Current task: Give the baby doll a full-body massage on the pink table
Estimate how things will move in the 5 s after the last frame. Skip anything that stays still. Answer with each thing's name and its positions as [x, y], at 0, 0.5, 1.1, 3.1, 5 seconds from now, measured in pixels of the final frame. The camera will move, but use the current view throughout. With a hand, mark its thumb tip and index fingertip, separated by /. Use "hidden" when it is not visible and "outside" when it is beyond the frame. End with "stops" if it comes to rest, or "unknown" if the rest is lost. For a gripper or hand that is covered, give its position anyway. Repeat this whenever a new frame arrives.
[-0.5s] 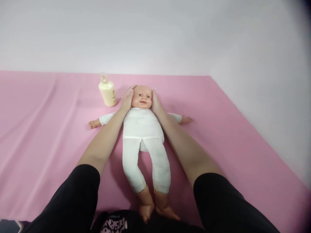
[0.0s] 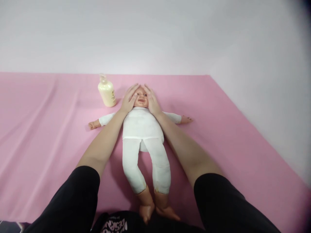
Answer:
left hand: [136, 94]/[140, 85] [139, 98]/[139, 86] [137, 97]/[131, 87] [128, 92]/[130, 88] [133, 95]/[131, 88]
right hand: [149, 92]/[141, 85] [143, 94]/[143, 84] [142, 96]/[145, 92] [151, 93]/[146, 89] [145, 96]/[146, 89]

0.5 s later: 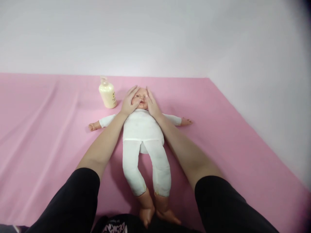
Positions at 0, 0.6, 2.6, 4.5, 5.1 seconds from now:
left hand: [140, 100]/[140, 88] [137, 98]/[131, 89] [128, 94]/[131, 90] [134, 97]/[132, 90] [137, 99]/[133, 88]
right hand: [144, 96]/[143, 86] [142, 98]/[145, 93] [151, 95]/[146, 91] [145, 98]/[146, 91] [151, 95]/[146, 91]

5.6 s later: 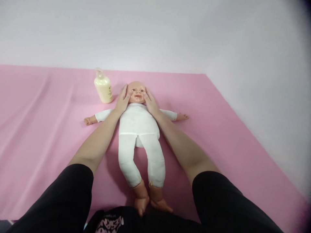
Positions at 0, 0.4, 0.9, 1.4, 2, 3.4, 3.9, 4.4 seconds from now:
left hand: [130, 92]/[129, 84] [135, 96]/[128, 83] [128, 90]/[128, 84] [136, 96]/[129, 83] unknown

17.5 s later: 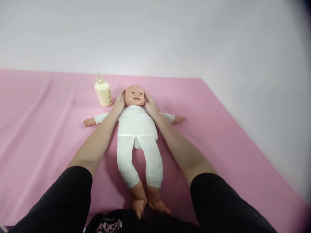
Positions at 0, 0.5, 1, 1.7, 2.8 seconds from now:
left hand: [126, 93]/[126, 90] [127, 98]/[127, 88] [127, 104]/[126, 88] [96, 73]/[108, 72] [117, 77]/[121, 81]

